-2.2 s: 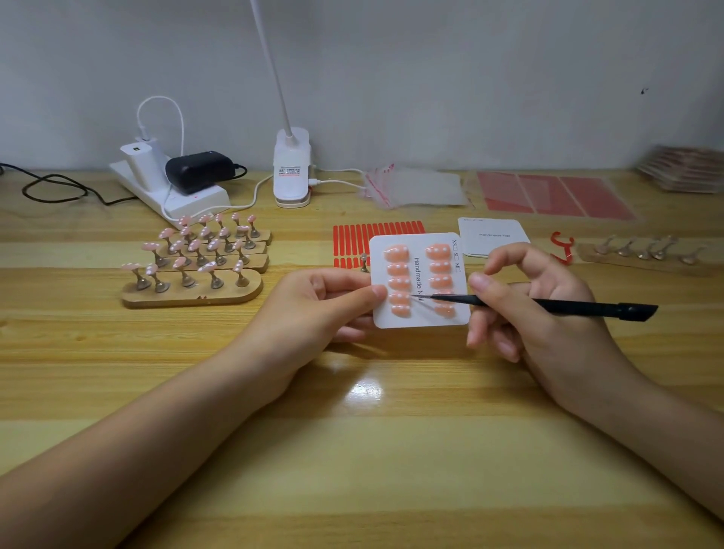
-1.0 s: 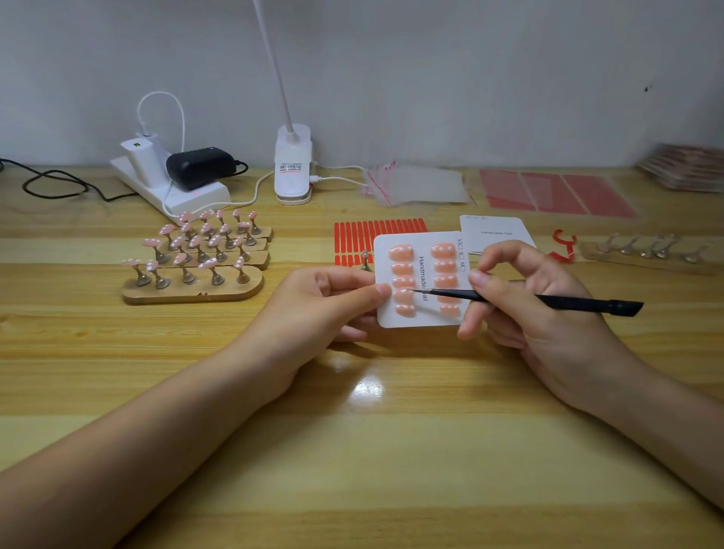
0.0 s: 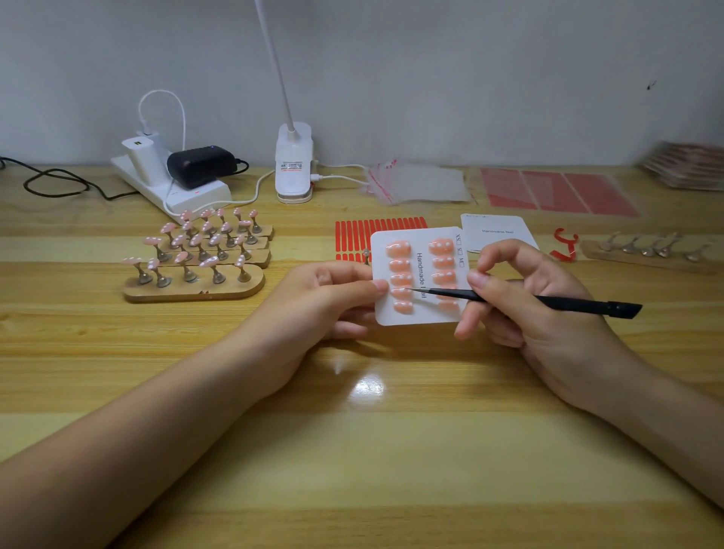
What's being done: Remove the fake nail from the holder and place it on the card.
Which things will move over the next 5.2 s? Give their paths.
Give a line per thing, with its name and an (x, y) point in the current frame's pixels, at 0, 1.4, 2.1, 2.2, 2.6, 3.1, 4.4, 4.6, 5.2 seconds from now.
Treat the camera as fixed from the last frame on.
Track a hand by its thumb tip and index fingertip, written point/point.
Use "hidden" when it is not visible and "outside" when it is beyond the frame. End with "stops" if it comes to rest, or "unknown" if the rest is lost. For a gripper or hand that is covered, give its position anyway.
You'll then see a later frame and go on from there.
white card with pink fake nails: (421, 276) (407, 271) (423, 278) (428, 277) (424, 271) (415, 267) (423, 275) stops
black tweezers: (534, 300) (570, 275) (545, 298) (549, 298) (584, 283) (559, 302) (542, 326) (542, 340) (555, 307)
small pink fake nail: (403, 307) (403, 307) (403, 307) (403, 307) (403, 307) (403, 307) (404, 304) (404, 307) (417, 288)
left hand: (392, 285)/(398, 292) (390, 290)/(386, 281) (402, 298)/(415, 285) (402, 298)/(420, 275) (394, 300)/(411, 276) (388, 294)/(405, 281) (397, 304)/(404, 292) (396, 305)/(405, 294) (392, 308)/(400, 291)
right hand: (468, 271)/(483, 271) (541, 217)/(497, 237) (472, 270)/(466, 278) (471, 268)/(470, 278) (543, 209)/(496, 248) (487, 279)/(461, 290) (444, 303)/(466, 303) (439, 310)/(468, 317) (467, 287)/(503, 287)

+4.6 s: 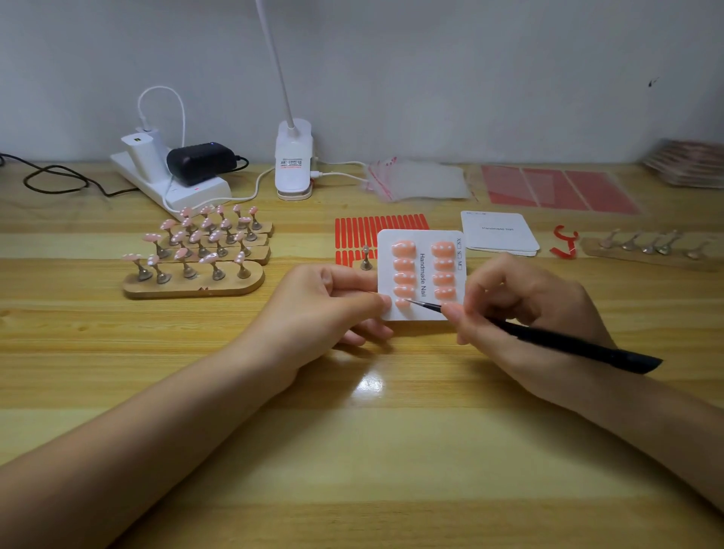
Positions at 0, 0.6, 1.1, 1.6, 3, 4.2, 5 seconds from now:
white card with pink fake nails: (422, 274) (421, 275) (427, 277) (427, 277) (419, 269) (416, 262) (406, 277)
black tweezers: (541, 336) (554, 303) (536, 303) (533, 303) (599, 288) (534, 296) (533, 303)
small pink fake nail: (403, 303) (416, 285) (407, 305) (405, 304) (399, 300) hidden hidden
left hand: (395, 301)/(404, 291) (392, 304)/(400, 288) (396, 306)/(415, 293) (396, 306)/(415, 291) (407, 304)/(404, 292) (415, 310)/(402, 294) (404, 313)/(408, 293)
right hand: (438, 306)/(467, 313) (466, 283)/(502, 283) (469, 294)/(485, 290) (469, 294)/(481, 290) (552, 223)/(532, 235) (454, 287)/(482, 273) (449, 296)/(474, 282)

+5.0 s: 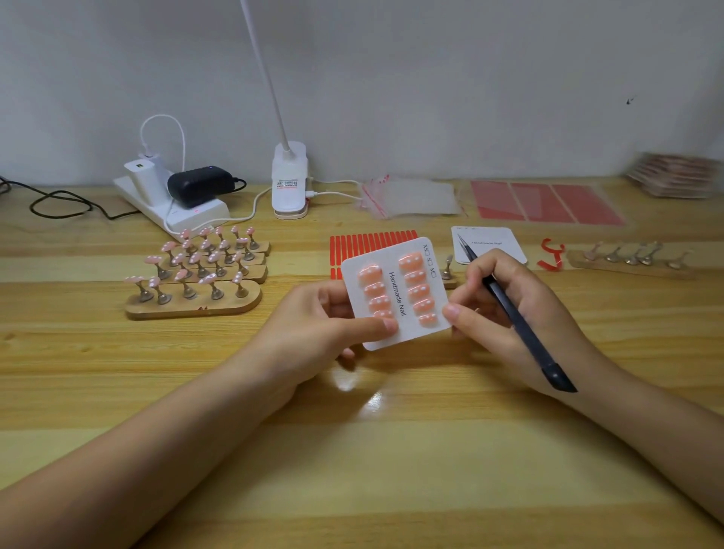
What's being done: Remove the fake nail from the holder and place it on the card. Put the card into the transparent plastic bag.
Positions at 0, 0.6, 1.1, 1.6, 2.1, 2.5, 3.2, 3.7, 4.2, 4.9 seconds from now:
white card with pink fake nails: (397, 293) (397, 301) (399, 305) (400, 313) (415, 326) (423, 344) (415, 352) stops
black tweezers: (516, 317) (518, 315) (517, 314) (513, 311) (521, 304) (519, 302) (496, 306) (495, 313) stops
left hand: (395, 329)/(398, 309) (406, 323)/(404, 323) (408, 317)/(410, 329) (406, 314)/(406, 333) (380, 287)/(388, 312) (390, 310)/(374, 343) (375, 289)/(353, 320) (392, 203)/(394, 192) (401, 204)/(403, 218) (398, 180)/(402, 185)
right hand: (438, 311)/(460, 298) (438, 310)/(463, 295) (440, 311)/(465, 296) (441, 302)/(457, 288) (456, 287)/(475, 282) (469, 272)/(474, 286) (478, 305)/(460, 282) (485, 285)/(459, 270) (488, 272)/(464, 253) (473, 284)/(472, 279)

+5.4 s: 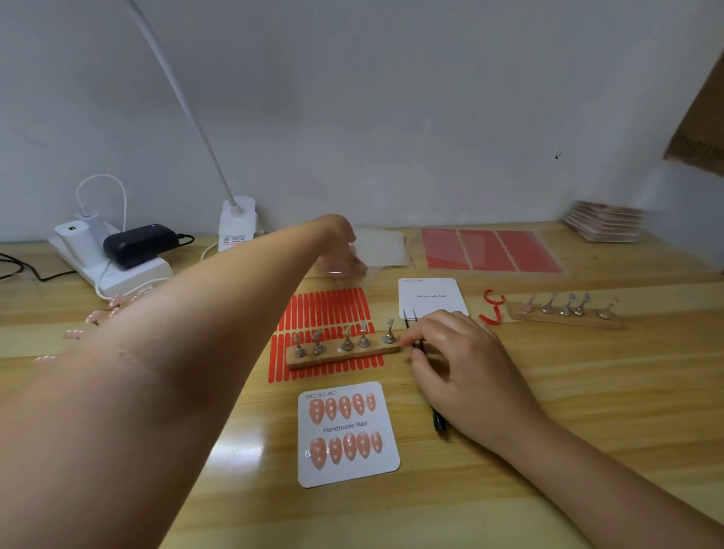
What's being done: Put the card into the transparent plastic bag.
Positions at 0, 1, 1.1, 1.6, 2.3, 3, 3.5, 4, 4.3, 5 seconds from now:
transparent plastic bag: (353, 258) (344, 222) (335, 232) (311, 298) (340, 315) (329, 351) (273, 261) (254, 270) (275, 324) (311, 343)
wooden nail holder with five empty metal stands: (344, 350) (344, 350) (344, 350) (344, 350) (344, 350) (344, 350) (341, 352) (338, 310) (328, 317) (321, 327)
left hand: (366, 260)/(350, 234) (344, 190)/(350, 197) (336, 205)/(344, 212) (309, 294)/(307, 297) (322, 306)/(322, 287) (312, 306)/(332, 272) (249, 274)/(257, 254) (258, 284)/(201, 219) (260, 291)/(246, 254) (290, 338)/(283, 331)
right hand: (411, 351)/(396, 350) (400, 364)/(384, 358) (394, 371)/(376, 369) (363, 330)/(365, 332) (380, 313)/(364, 346) (367, 308)/(349, 339) (370, 346)/(372, 314) (358, 306)/(367, 291) (355, 307)/(364, 262) (316, 487)/(316, 409)

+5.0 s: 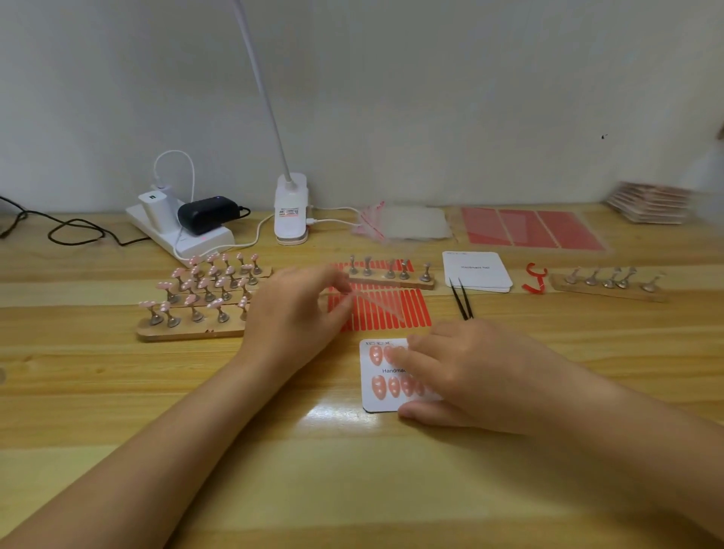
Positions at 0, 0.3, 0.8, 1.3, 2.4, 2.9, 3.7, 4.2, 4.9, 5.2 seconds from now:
white card with pink fake nails: (402, 374) (407, 368) (433, 313) (425, 308) (419, 296) (404, 308) (400, 297) (423, 290) (422, 297) (425, 288)
transparent plastic bag: (373, 298) (381, 277) (354, 234) (383, 281) (400, 289) (401, 301) (403, 290) (429, 292) stops
left hand: (353, 294)/(347, 287) (378, 292)/(377, 285) (335, 226)/(353, 230) (377, 267)/(387, 279) (402, 254)/(429, 301) (414, 240)/(461, 279) (390, 198)/(409, 183) (401, 299)/(413, 288) (399, 302)/(415, 298) (398, 298)/(416, 295)
right hand: (390, 408)/(378, 355) (407, 373)/(423, 372) (445, 299)/(437, 302) (484, 291)/(470, 279) (456, 289)/(448, 268) (435, 288)/(431, 275) (425, 290)/(427, 293) (450, 281)/(459, 275) (456, 306)/(452, 306) (457, 298)/(452, 294)

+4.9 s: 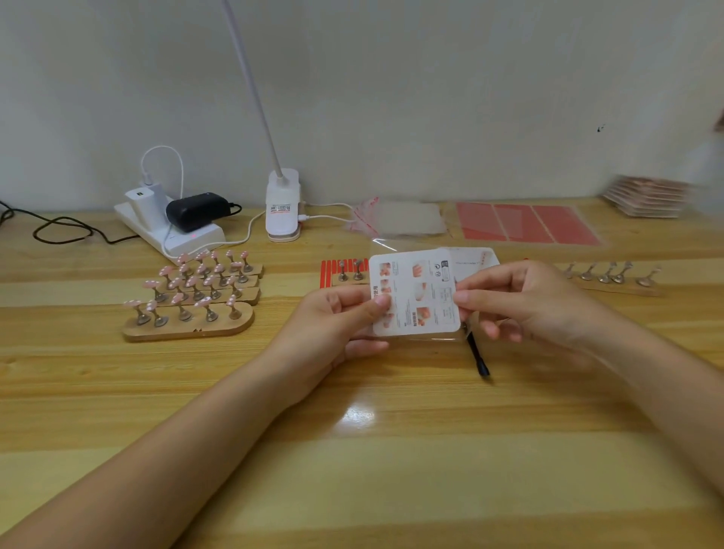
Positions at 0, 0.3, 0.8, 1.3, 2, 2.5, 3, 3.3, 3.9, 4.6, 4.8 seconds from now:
white card with pink fake nails: (414, 293) (417, 284) (408, 288) (390, 313) (374, 285) (409, 328) (421, 370) (422, 377) (426, 377) (417, 382) (415, 381)
transparent plastic bag: (421, 294) (421, 290) (416, 293) (397, 320) (384, 284) (416, 319) (422, 357) (425, 363) (427, 369) (419, 372) (417, 372)
thin pink adhesive backing strip: hidden hidden hidden hidden (439, 236) (423, 265) (409, 290) (402, 298) hidden hidden hidden
left hand: (389, 299)/(406, 294) (388, 295)/(407, 292) (393, 303)/(410, 296) (399, 311)/(406, 306) (384, 284)/(390, 274) (392, 274)/(411, 285) (381, 307)/(391, 305) (386, 310)/(400, 309) (387, 316)/(400, 310) (393, 309)/(404, 307) (393, 309)/(404, 309)
right hand: (447, 303)/(444, 303) (449, 294)/(444, 291) (443, 302)/(438, 299) (425, 322)/(419, 322) (449, 275)/(435, 257) (448, 290)/(440, 291) (436, 305)/(437, 275) (404, 302)/(401, 294) (391, 294)/(403, 312) (388, 287)/(394, 295) (389, 280)/(393, 290)

